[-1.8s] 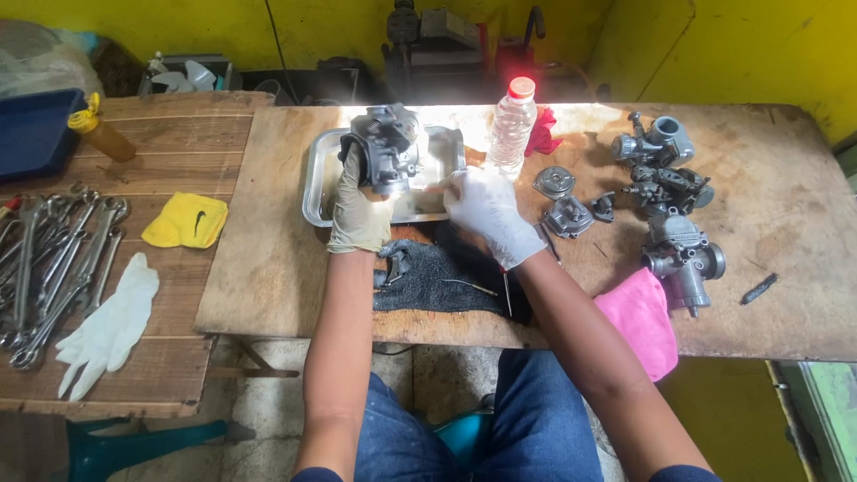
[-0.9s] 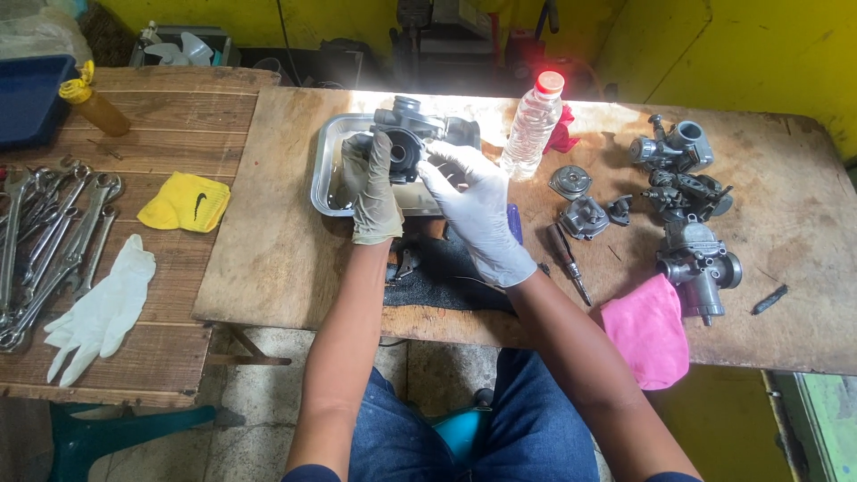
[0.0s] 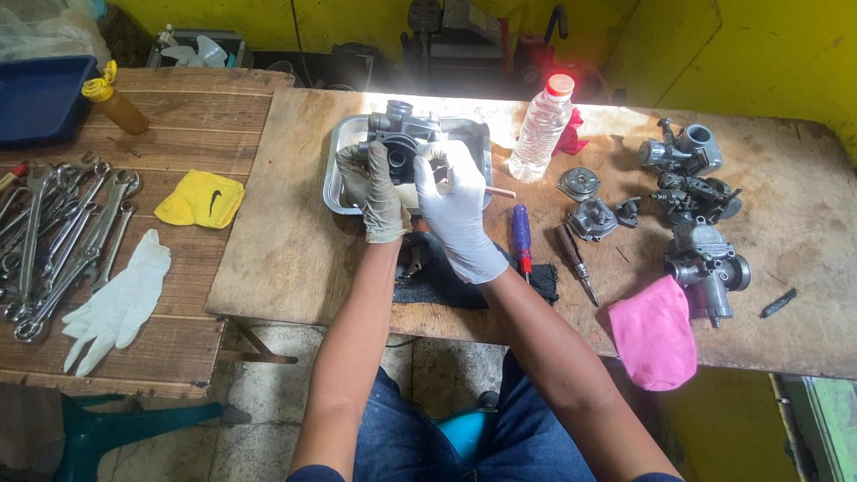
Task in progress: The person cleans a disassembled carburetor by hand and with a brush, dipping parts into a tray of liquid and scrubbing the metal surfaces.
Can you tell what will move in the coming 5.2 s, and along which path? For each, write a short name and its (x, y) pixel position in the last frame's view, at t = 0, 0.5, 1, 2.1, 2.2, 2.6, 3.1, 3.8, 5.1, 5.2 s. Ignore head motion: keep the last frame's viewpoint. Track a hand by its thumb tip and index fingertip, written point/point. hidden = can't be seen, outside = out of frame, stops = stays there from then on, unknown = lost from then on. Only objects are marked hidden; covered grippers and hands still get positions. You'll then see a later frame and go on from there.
grey metal carburetor body: (400, 139) (399, 144) (402, 148) (369, 146) (368, 147) (370, 149) (370, 149) (363, 150) (358, 129) (357, 129)
pink toothbrush: (482, 189) (482, 189) (482, 189) (482, 189) (482, 189) (482, 189) (452, 190) (465, 187) (494, 191) (498, 170)
round black diaphragm slide: (396, 157) (393, 159) (400, 162) (452, 152) (444, 150) (433, 157) (445, 154) stops
left hand: (377, 142)/(368, 151) (355, 148)/(368, 142) (382, 147)/(383, 144) (335, 137)/(345, 140) (340, 140)/(346, 142) (336, 134)/(349, 141) (338, 129)/(346, 132) (317, 151)/(345, 140) (330, 127)/(351, 123) (331, 130)/(351, 127)
right hand: (419, 154)/(419, 151) (418, 159)/(419, 162) (425, 156)/(431, 164) (471, 121)/(472, 125) (455, 129)/(468, 126) (443, 134)/(447, 120) (468, 180)/(475, 176) (468, 184)/(475, 181) (468, 180)/(465, 178) (476, 175)/(473, 171)

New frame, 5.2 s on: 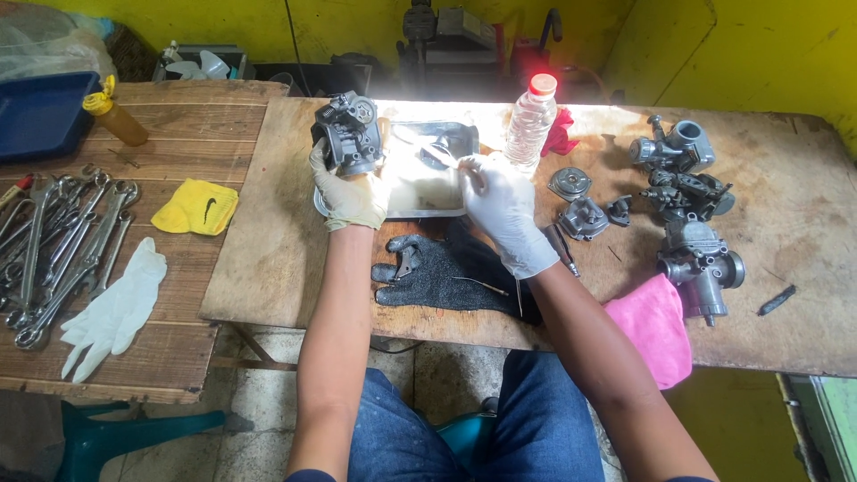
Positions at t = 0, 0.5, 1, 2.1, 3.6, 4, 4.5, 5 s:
grey metal carburetor body: (348, 134) (370, 134) (370, 135) (368, 142) (363, 142) (361, 143) (361, 146) (351, 158)
pink toothbrush: (437, 153) (426, 143) (428, 136) (425, 144) (424, 153) (425, 151) (429, 150) (433, 170)
left hand: (321, 135)/(342, 132) (346, 137)/(364, 139) (343, 138)/(370, 127) (343, 142)/(373, 124) (342, 139)/(350, 140) (341, 139)/(347, 140) (347, 143)/(353, 143) (334, 148)/(338, 145)
right hand: (467, 177)/(464, 172) (457, 171)/(447, 157) (453, 167)/(448, 146) (450, 174)/(446, 155) (446, 182)/(439, 168) (447, 181)/(441, 167) (448, 185)/(448, 171) (433, 223)/(447, 200)

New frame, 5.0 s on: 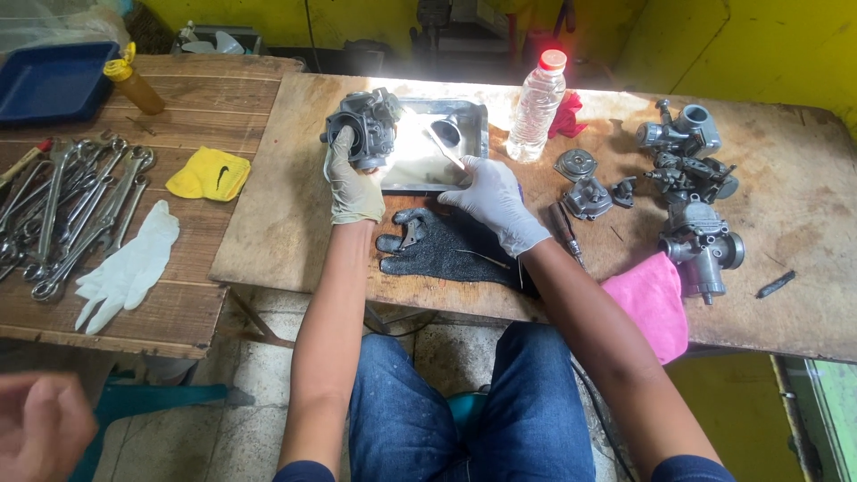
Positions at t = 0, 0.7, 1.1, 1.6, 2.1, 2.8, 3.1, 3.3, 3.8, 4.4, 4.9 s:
grey metal carburetor body: (364, 129) (322, 133) (342, 136) (363, 144) (379, 146) (380, 159) (386, 163) (387, 167) (391, 176) (400, 177) (396, 184)
pink toothbrush: (443, 147) (427, 181) (437, 203) (447, 224) (450, 149) (453, 169) (460, 173) (455, 178) (450, 183) (448, 183) (443, 187)
rectangular metal tray: (407, 146) (408, 153) (422, 173) (427, 185) stops
left hand: (349, 117)/(352, 116) (297, 130)/(306, 128) (322, 131)/(324, 129) (345, 135)/(343, 138) (358, 141)/(368, 144) (351, 142)/(376, 148) (360, 152)/(380, 155) (360, 152)/(380, 157) (366, 165)/(389, 171) (375, 163)/(395, 171) (370, 174)/(398, 183)
right hand: (441, 200)/(456, 178) (455, 193)/(465, 192) (469, 221)/(477, 217) (472, 243)/(473, 231) (472, 173)/(467, 160) (475, 193)/(471, 178) (478, 196)/(473, 181) (473, 202)/(471, 185) (472, 209)/(468, 191) (467, 230)/(459, 193) (460, 224)/(452, 190)

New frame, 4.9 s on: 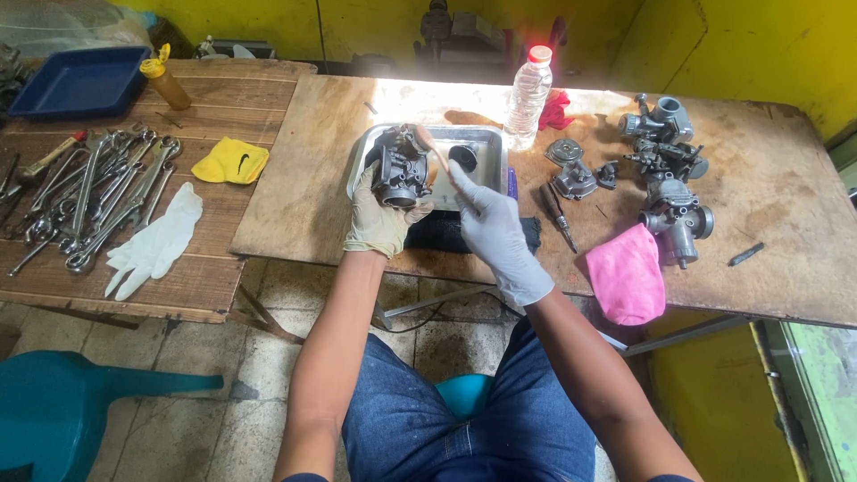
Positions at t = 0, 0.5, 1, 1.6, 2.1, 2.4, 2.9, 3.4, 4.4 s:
grey metal carburetor body: (400, 167) (402, 170) (399, 167) (400, 171) (394, 162) (403, 157) (401, 152) (402, 151) (416, 158)
pink toothbrush: (443, 162) (449, 165) (441, 168) (456, 164) (461, 153) (464, 134) (475, 138) (482, 148) (491, 166)
left hand: (378, 157)/(403, 167) (376, 160)/(407, 169) (375, 158)/(408, 164) (378, 161)/(397, 169) (388, 153)/(387, 164) (404, 145)/(396, 161) (397, 146)/(390, 159) (405, 144)/(398, 145) (409, 150)/(403, 160)
right hand: (458, 197)/(451, 164) (466, 199)/(457, 163) (458, 202)/(448, 170) (470, 197)/(460, 165) (468, 199)/(460, 165) (471, 187)/(465, 154) (474, 189)/(467, 159) (488, 188)/(477, 160) (445, 364)/(457, 365)

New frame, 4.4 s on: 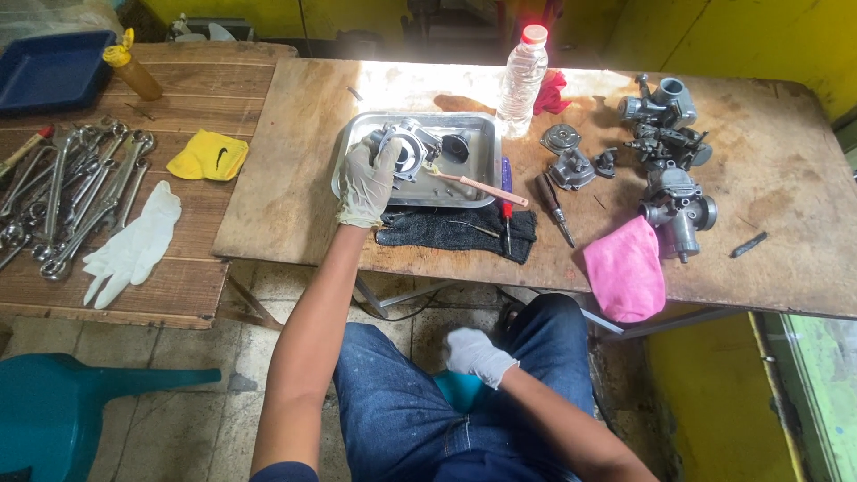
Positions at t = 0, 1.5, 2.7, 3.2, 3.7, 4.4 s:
grey metal carburetor body: (406, 150) (401, 175) (385, 158) (379, 149) (371, 134) (367, 125)
pink toothbrush: (477, 185) (477, 185) (440, 167) (445, 161) (419, 129) (405, 117)
left hand: (397, 141)/(392, 151) (391, 161)/(382, 151) (375, 152)/(372, 160) (377, 138)/(375, 151) (347, 114)/(374, 126) (340, 103)/(375, 114)
right hand: (442, 356)/(454, 356) (467, 337)/(480, 336) (488, 210)/(488, 186) (508, 190)/(502, 180) (486, 171)/(480, 161) (464, 158)/(457, 144)

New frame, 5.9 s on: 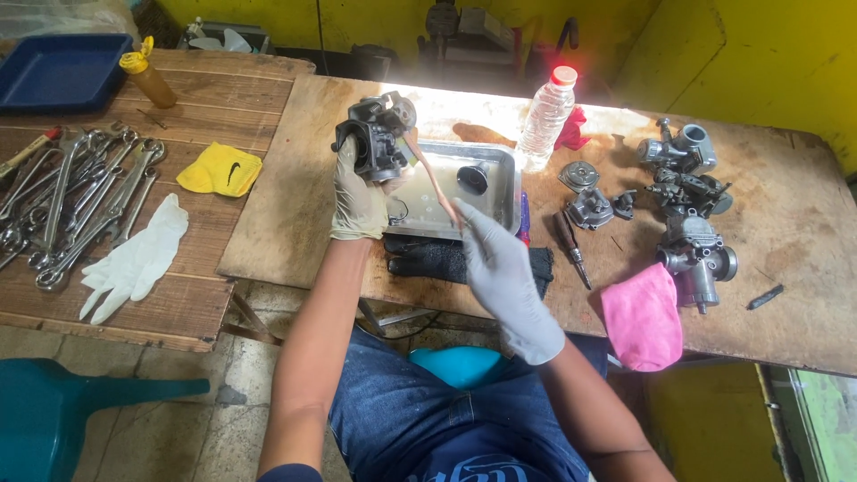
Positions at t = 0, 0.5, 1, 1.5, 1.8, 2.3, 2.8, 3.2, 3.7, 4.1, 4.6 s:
grey metal carburetor body: (376, 135) (370, 130) (376, 134) (365, 131) (378, 121) (376, 132) (386, 142) (378, 138) (371, 138) (382, 145) (385, 157)
pink toothbrush: (434, 181) (402, 181) (402, 187) (425, 198) (424, 171) (437, 165) (436, 169) (434, 175) (421, 180) (414, 177) (411, 184)
left hand: (351, 134)/(367, 137) (349, 138)/(358, 126) (365, 146)/(359, 137) (334, 132)/(353, 124) (358, 139)/(390, 123) (346, 129)/(383, 127) (364, 154)/(396, 156) (348, 137)/(391, 133) (348, 147)/(369, 139) (363, 140)/(387, 132) (366, 161)/(378, 150)
right hand: (464, 227)/(452, 198) (424, 236)/(414, 199) (420, 253)/(413, 207) (456, 242)/(441, 216) (476, 186)/(451, 169) (490, 167)/(466, 170) (494, 161)/(466, 160) (483, 205)/(460, 191) (462, 216)/(442, 197) (461, 235)/(435, 195) (449, 242)/(430, 203)

